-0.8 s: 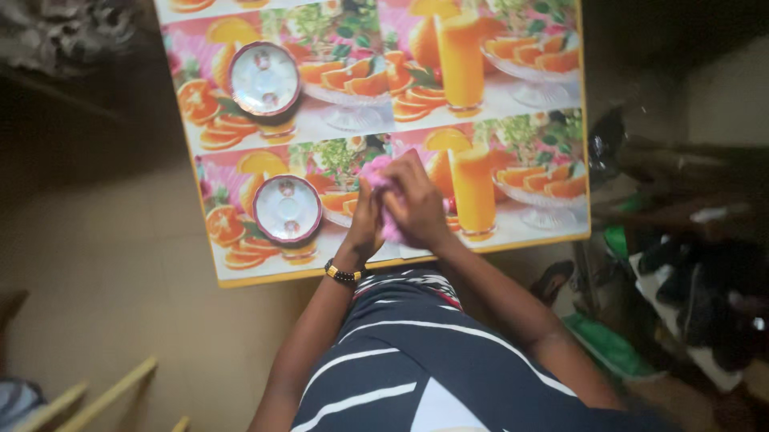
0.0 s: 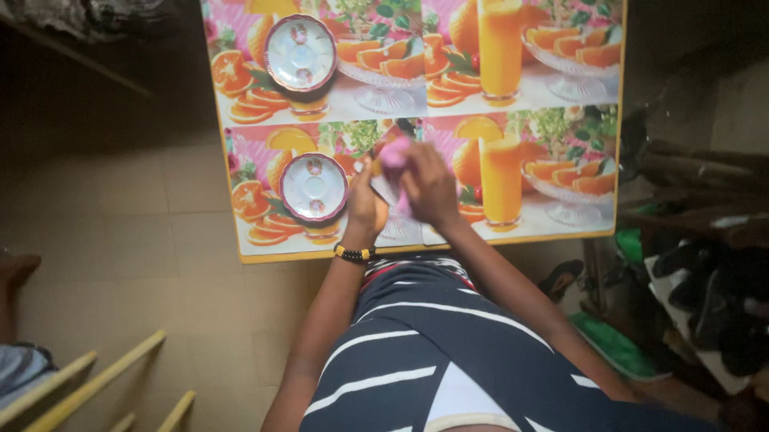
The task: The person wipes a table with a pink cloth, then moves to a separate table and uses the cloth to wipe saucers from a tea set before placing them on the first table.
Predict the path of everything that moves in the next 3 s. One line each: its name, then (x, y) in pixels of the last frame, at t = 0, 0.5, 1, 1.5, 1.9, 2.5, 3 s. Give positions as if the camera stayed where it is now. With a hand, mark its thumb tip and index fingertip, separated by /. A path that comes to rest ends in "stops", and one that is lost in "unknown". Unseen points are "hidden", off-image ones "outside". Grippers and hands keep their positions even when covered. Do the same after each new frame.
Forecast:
pink cloth: (398, 168) (449, 202) (475, 215) stops
small fruit-patterned mat: (382, 182) (390, 176) (394, 176) (398, 176) (399, 176) stops
left hand: (365, 164)/(378, 149) (369, 177)/(362, 165) (368, 184)/(365, 151) (372, 183)/(370, 153) (379, 184)/(375, 158) (398, 188)/(400, 159) (397, 188)/(397, 160)
right hand: (406, 174)/(404, 154) (453, 167)/(457, 177) (412, 184)/(430, 190) (421, 185)/(427, 185) (415, 184)/(430, 185) stops

